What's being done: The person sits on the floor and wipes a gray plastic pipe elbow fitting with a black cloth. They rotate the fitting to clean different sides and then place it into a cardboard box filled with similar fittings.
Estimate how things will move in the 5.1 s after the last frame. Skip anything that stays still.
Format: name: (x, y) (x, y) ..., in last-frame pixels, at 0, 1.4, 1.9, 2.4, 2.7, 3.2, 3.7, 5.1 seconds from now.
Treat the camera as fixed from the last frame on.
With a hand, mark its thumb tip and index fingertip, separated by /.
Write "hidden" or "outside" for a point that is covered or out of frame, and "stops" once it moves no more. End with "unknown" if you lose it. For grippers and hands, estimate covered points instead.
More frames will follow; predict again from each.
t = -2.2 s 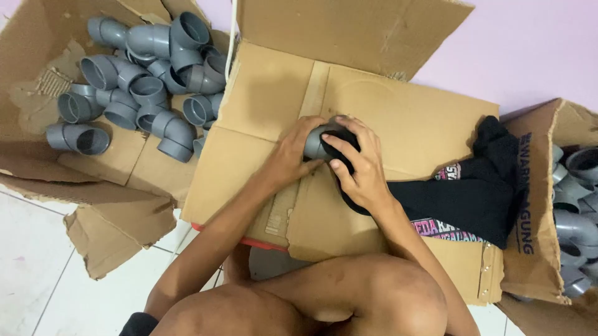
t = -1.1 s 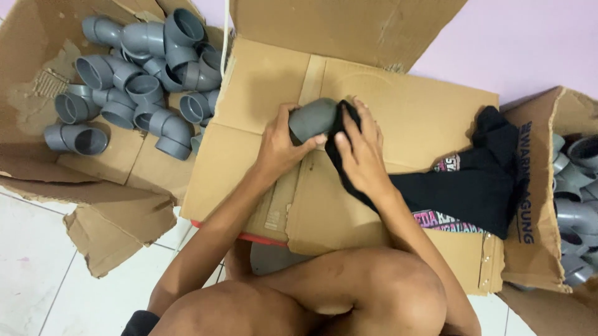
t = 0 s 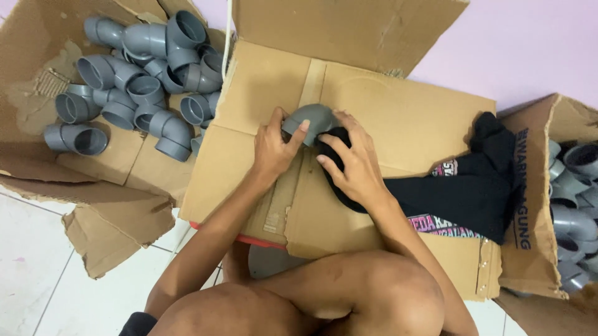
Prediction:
gray plastic pipe elbow: (313, 121) (316, 133) (317, 134) (318, 137) (321, 134) (328, 127) (329, 127) (334, 132)
left hand: (309, 123)/(291, 123) (326, 151)/(301, 125) (328, 151)/(304, 125) (328, 156)/(305, 125) (330, 155)/(311, 118) (323, 155)/(324, 115) (318, 152)/(329, 118) (317, 155)/(331, 126)
right hand: (318, 155)/(317, 137) (337, 143)/(329, 120) (334, 144)/(328, 119) (341, 150)/(326, 122) (342, 146)/(330, 118) (346, 140)/(335, 118) (354, 131)/(348, 116) (361, 122)/(357, 114)

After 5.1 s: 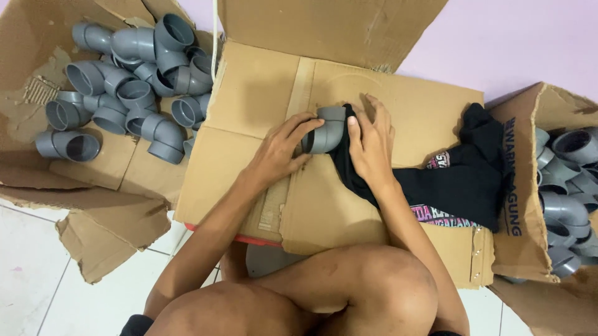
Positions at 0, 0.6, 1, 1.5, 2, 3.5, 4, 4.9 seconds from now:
gray plastic pipe elbow: (326, 130) (323, 126) (319, 121) (317, 117) (304, 122) outside (586, 205) (563, 177)
black cloth with pink print: (445, 187) (444, 186) (443, 187) (444, 187) (441, 189) (406, 190) stops
left hand: (310, 153)/(322, 123) (310, 152)/(317, 116) (309, 149)/(312, 111) (311, 148)/(308, 111) (310, 137)/(289, 122) outside (591, 211)/(557, 185) (596, 191)/(583, 162)
right hand: (352, 119)/(348, 111) (348, 125)/(349, 104) (343, 126)/(335, 111) (321, 147)/(316, 124) (327, 139)/(323, 109) outside (597, 215)/outside (582, 180)/outside

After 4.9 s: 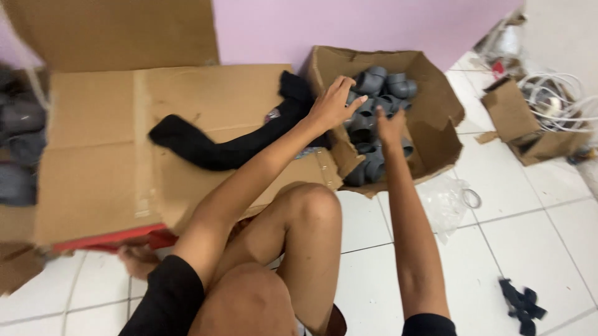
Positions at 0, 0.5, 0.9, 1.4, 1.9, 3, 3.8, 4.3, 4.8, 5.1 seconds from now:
gray plastic pipe elbow: (15, 176) (15, 176) (15, 176) (29, 184) (14, 135) (160, 108) (178, 117) (174, 119) stops
black cloth with pink print: (254, 142) (254, 142) (254, 142) (254, 142) (254, 142) (278, 125) (264, 108) stops
left hand: (364, 98)/(354, 85) (162, 86)/(155, 96) (32, 139)/(35, 149) (32, 173)/(23, 176) (31, 122)/(14, 137) (146, 98)/(144, 85) (173, 100)/(182, 91) (163, 96)/(183, 96) stops
right hand: (379, 106)/(397, 107) (249, 57)/(248, 66) (81, 177)/(87, 170) (59, 187)/(58, 172) (85, 145)/(42, 124) (202, 134)/(204, 128) (200, 115)/(185, 105) (194, 123)/(184, 118) (190, 138)/(183, 125) (188, 141)/(184, 127)

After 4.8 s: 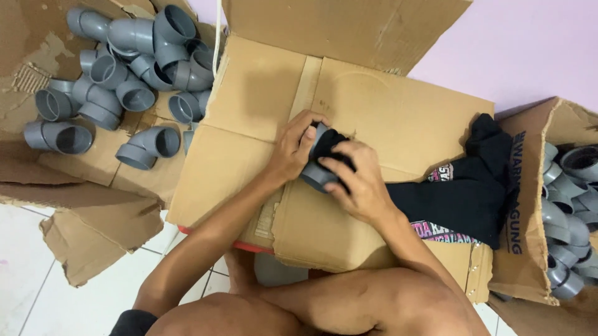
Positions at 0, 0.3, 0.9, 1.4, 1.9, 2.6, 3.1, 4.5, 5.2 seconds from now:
gray plastic pipe elbow: (320, 161) (320, 161) (326, 157) (321, 140) (331, 140) (341, 141) (338, 132) stops
left hand: (312, 125)/(330, 122) (314, 130)/(330, 125) (312, 135)/(332, 121) (329, 133)/(322, 106) (330, 136)/(321, 109) (338, 157)/(332, 110) (337, 148)/(326, 103) (333, 144)/(323, 96) (329, 149)/(321, 101)
right hand: (325, 187)/(320, 160) (320, 187)/(319, 162) (332, 176)/(339, 140) (326, 177)/(327, 158) (365, 147)/(359, 140) (373, 154)/(370, 138) (365, 148)/(364, 135) (348, 158)/(340, 138) (358, 153)/(361, 126)

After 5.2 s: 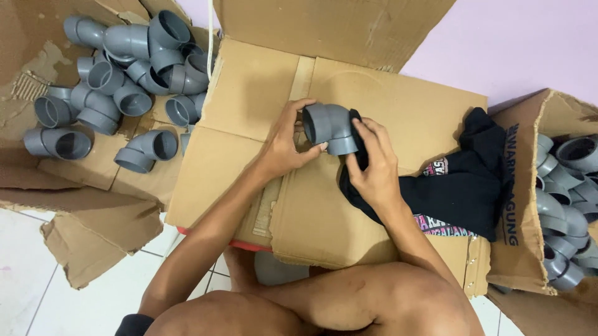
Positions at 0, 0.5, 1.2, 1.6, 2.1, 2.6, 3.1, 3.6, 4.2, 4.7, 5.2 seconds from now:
gray plastic pipe elbow: (330, 127) (321, 120) (319, 120) (318, 120) (323, 121) (325, 121) (327, 124) (328, 124) (329, 126) (330, 130) (328, 133)
left hand: (323, 146)/(314, 99) (319, 141)/(301, 105) (319, 141)/(299, 108) (321, 141)/(300, 108) (322, 140)/(301, 108) (322, 142)/(310, 104) (323, 143)/(314, 104) (322, 142)/(316, 104) (324, 142)/(316, 104) (323, 147)/(329, 109) (323, 147)/(331, 111)
right hand: (352, 148)/(353, 122) (336, 150)/(329, 136) (331, 156)/(327, 141) (330, 157)/(327, 141) (345, 148)/(351, 119) (329, 162)/(327, 137) (330, 157)/(331, 139) (326, 161)/(330, 142) (331, 158)/(343, 123) (323, 166)/(335, 127) (319, 176)/(326, 137)

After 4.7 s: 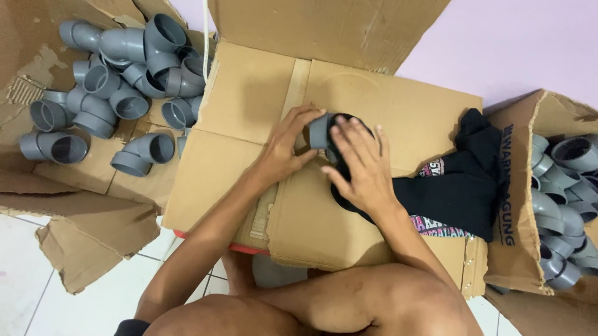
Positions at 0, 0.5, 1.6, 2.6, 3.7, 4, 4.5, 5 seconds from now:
gray plastic pipe elbow: (326, 132) (324, 135) (319, 126) (330, 135) (324, 125) (328, 129) (321, 128) (314, 123)
left hand: (319, 149)/(325, 111) (319, 149)/(327, 113) (323, 151)/(308, 107) (327, 153)/(324, 111) (321, 146)/(309, 106) (326, 154)/(313, 110) (324, 142)/(304, 105) (319, 136)/(299, 104)
right hand: (320, 167)/(331, 129) (316, 178)/(322, 139) (316, 177)/(318, 141) (346, 150)/(353, 123) (322, 168)/(330, 134) (326, 164)/(337, 131) (342, 151)/(349, 129) (327, 161)/(328, 139)

